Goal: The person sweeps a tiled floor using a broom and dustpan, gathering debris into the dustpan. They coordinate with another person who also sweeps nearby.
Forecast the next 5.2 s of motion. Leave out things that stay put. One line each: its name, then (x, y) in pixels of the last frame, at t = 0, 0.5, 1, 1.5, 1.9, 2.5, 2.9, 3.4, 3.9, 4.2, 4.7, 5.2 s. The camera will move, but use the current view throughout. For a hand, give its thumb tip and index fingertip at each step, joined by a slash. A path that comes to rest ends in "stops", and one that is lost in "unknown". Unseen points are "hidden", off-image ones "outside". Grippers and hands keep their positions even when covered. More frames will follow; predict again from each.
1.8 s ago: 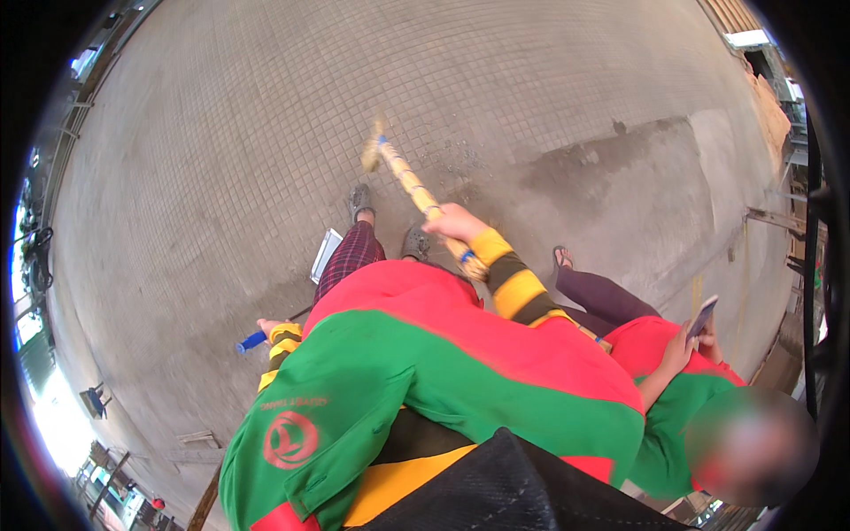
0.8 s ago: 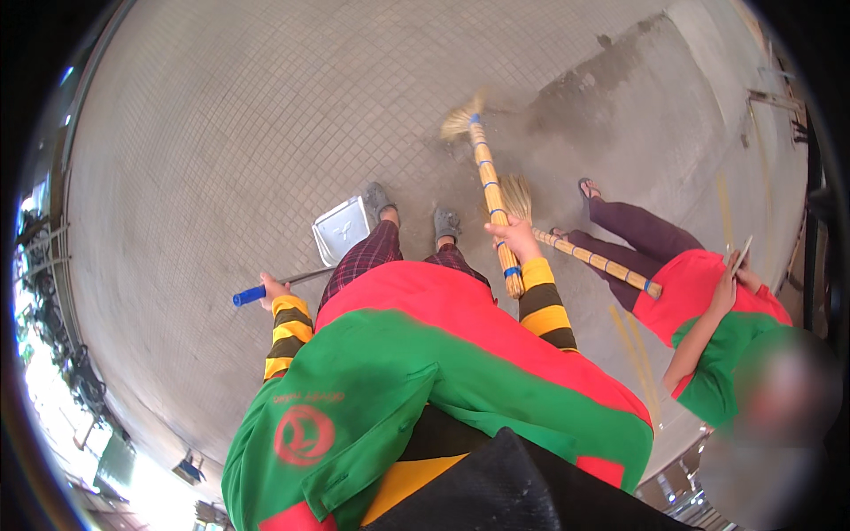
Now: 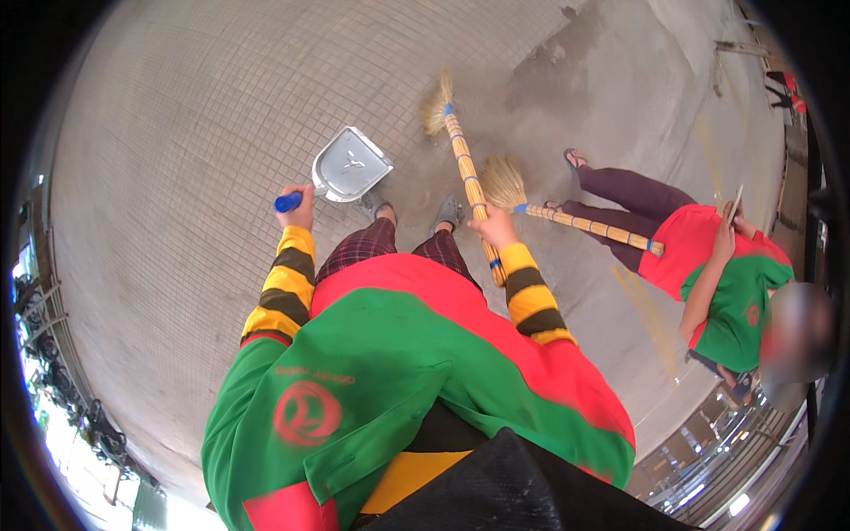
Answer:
straw broom with blue-banded handle: (465, 162) (487, 160) (450, 141) (468, 136) (513, 160) (532, 143) (481, 145) (453, 192) (489, 155) (453, 198) (508, 149) (449, 203)
metal dustpan with long blue-grip handle: (348, 167) (368, 159) (383, 170) (385, 181) (413, 155) (407, 155) (406, 146) (386, 141) (388, 145) (382, 143) (389, 144) (378, 144)
left hand: (311, 188)/(306, 191) (381, 166)/(366, 159) (378, 162)/(356, 152) (371, 182)/(372, 177) (373, 197)/(374, 187) (377, 187)/(381, 180) (381, 178)/(385, 174) (393, 173)/(397, 169) (390, 177)/(397, 176) (402, 169)/(408, 169) stops
right hand: (470, 223)/(480, 212) (498, 240)/(503, 224) (500, 181)/(499, 171) (511, 178)/(508, 166) (527, 214)/(529, 201) (534, 188)/(539, 180) (484, 192)/(489, 193) (480, 268)/(484, 253) (484, 192)/(488, 193) (470, 250)/(475, 246) (508, 206)/(512, 201) (485, 266)/(487, 253)

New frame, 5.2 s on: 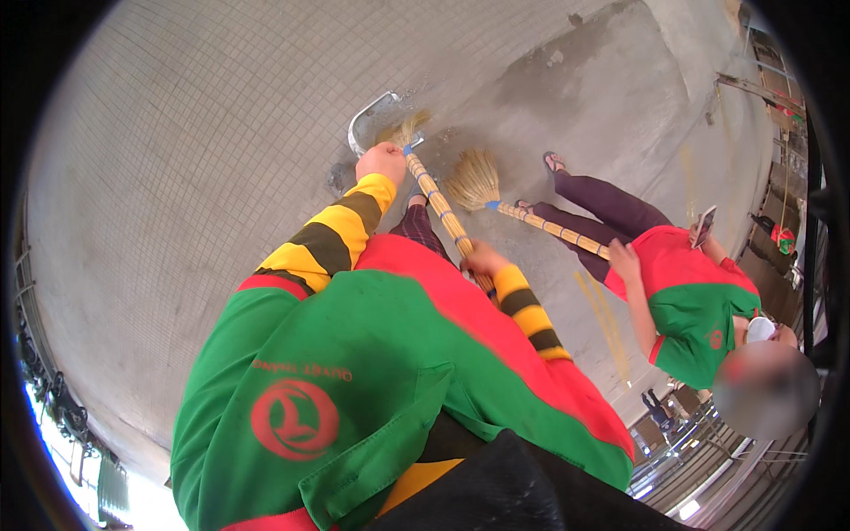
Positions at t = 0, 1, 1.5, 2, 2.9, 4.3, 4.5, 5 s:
straw broom with blue-banded handle: (434, 196) (443, 183) (476, 92) (440, 169) (436, 207) (535, 162) (504, 170) (474, 184)
metal dustpan with long blue-grip handle: (379, 126) (375, 117) (381, 107) (370, 107) (370, 154) (397, 132) (399, 139) (391, 139)
left hand: (395, 154)/(398, 153) (396, 142)/(396, 143) (394, 136)/(396, 136) (388, 129)/(388, 130) (389, 180)/(389, 177) (375, 155)/(372, 157) (381, 153)/(377, 155) (380, 149)/(378, 151)
right hand: (462, 264)/(464, 251) (478, 261)/(481, 242) (475, 136)/(479, 136) (482, 243)/(484, 225) (459, 270)/(464, 255) (516, 227)/(521, 216) (485, 221)/(488, 214) (505, 266)/(499, 253)

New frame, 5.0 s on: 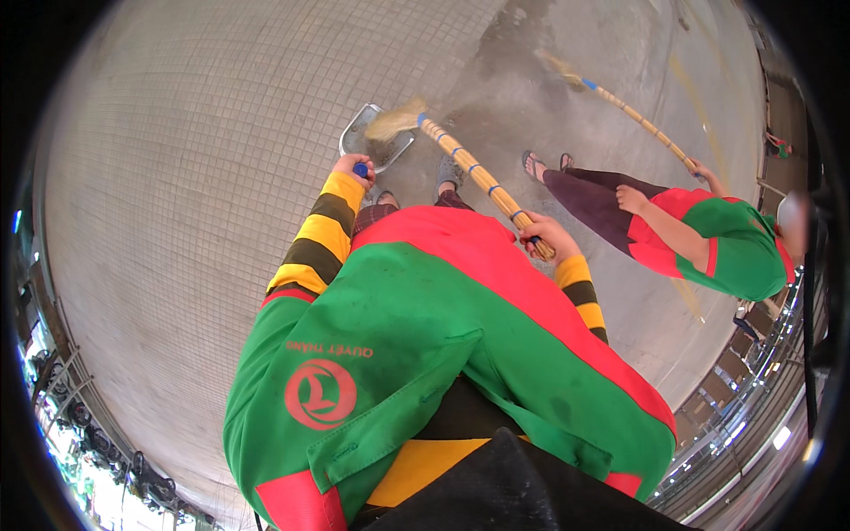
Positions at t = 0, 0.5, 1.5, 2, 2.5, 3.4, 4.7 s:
straw broom with blue-banded handle: (464, 158) (469, 162) (457, 106) (438, 167) (429, 83) (460, 171) (447, 125)
metal dustpan with long blue-grip handle: (372, 143) (372, 139) (361, 148) (348, 144) (357, 149) (370, 147) (343, 147)
left hand: (365, 157)/(364, 159) (370, 153)/(371, 156) (358, 164)/(358, 167) (362, 159)/(362, 159) (357, 161)/(356, 165) (337, 174)/(337, 176) (301, 170)/(301, 174)
right hand: (523, 231)/(514, 219) (487, 206)/(486, 206) (465, 147)/(467, 151) (512, 197)/(515, 201) (457, 120)/(463, 129) (520, 235)/(516, 243) (507, 180)/(505, 174)

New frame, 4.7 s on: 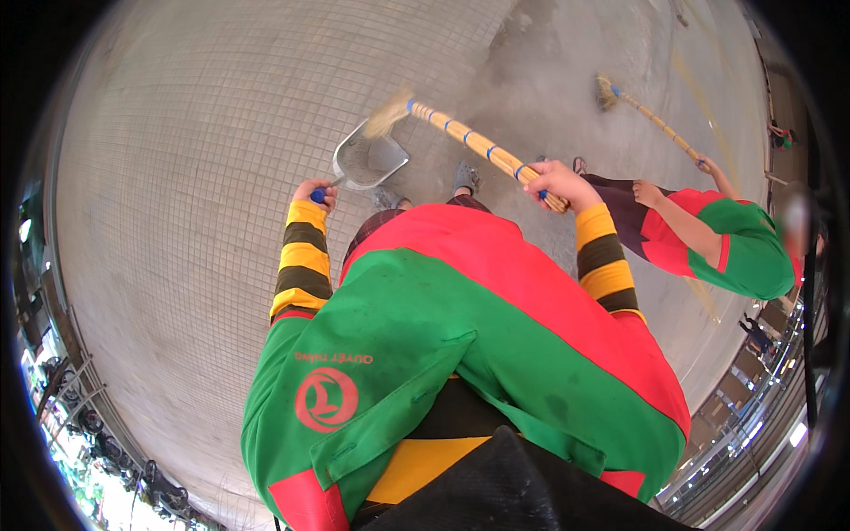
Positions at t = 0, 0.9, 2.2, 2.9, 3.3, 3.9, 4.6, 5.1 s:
straw broom with blue-banded handle: (467, 137) (445, 156) outside outside outside outside outside outside
metal dustpan with long blue-grip handle: (367, 159) (362, 150) (301, 14) outside outside outside outside outside
left hand: (326, 181)/(327, 185) (322, 172)/(323, 176) (249, 67)/(258, 67) outside outside unknown
right hand: (524, 186)/(522, 181) (512, 199)/(508, 199) outside outside outside outside outside outside

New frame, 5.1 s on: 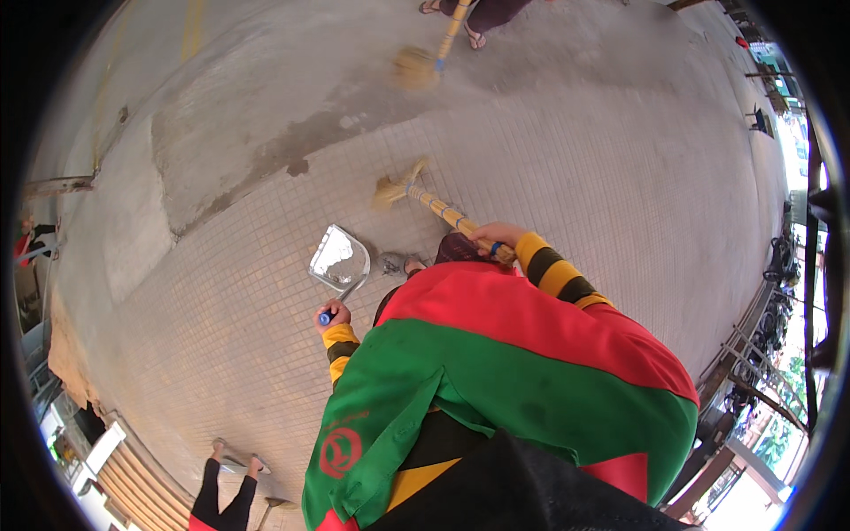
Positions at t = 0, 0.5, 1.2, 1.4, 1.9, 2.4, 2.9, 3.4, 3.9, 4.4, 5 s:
straw broom with blue-banded handle: (441, 208) (430, 252) (421, 215) (450, 207) (521, 270) (510, 309) (514, 290) (450, 288) (384, 302) (388, 274) (416, 212)
metal dustpan with long blue-grip handle: (339, 263) (346, 272) (366, 272) (362, 271) (365, 281) (368, 292) (351, 304) (336, 317) (315, 308) (317, 300) (278, 220)
left hand: (318, 310)/(320, 312) (314, 321)/(324, 317) (310, 335)/(306, 334) (303, 339)/(300, 340) (303, 338)/(301, 337) (307, 337)/(304, 332) (317, 335)/(313, 331) (313, 327)/(320, 328) (317, 314)/(320, 320) (300, 304)/(300, 305) (288, 265)/(287, 269)
right hand: (472, 237)/(478, 243) (459, 275)/(467, 271) (436, 252)/(444, 252) (457, 246)/(464, 250) (524, 319)/(525, 322) (538, 355)/(540, 347) (547, 351)/(549, 345) (507, 338)/(510, 328) (429, 355)/(436, 345) (413, 329)/(424, 322) (429, 273)/(441, 272)

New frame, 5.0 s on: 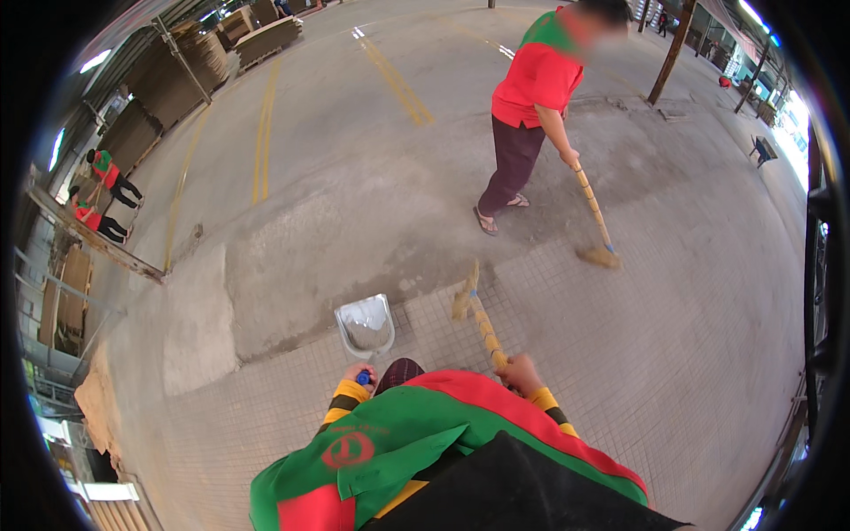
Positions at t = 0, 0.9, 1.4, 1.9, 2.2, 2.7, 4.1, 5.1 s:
straw broom with blue-banded handle: (483, 324) (490, 311) (576, 319) (631, 330) (625, 317) (613, 341) (564, 299) (549, 278)
metal dustpan with long blue-grip handle: (365, 328) (435, 286) (455, 296) (454, 282) (447, 287) (459, 281) (424, 286) (431, 287)
left hand: (370, 367)/(368, 370) (376, 317)/(381, 323) (398, 319)/(402, 325) (434, 279)/(434, 281) (424, 276)/(423, 277) (424, 276)/(419, 280) (425, 308)/(424, 314) (421, 315)/(418, 317)
right hand: (496, 374)/(506, 374) (486, 350)/(497, 338) (563, 348)/(560, 351) (613, 359)/(613, 362) (612, 361)/(614, 359) (602, 397)/(604, 402) (565, 333)/(567, 337) (551, 327)/(552, 326)

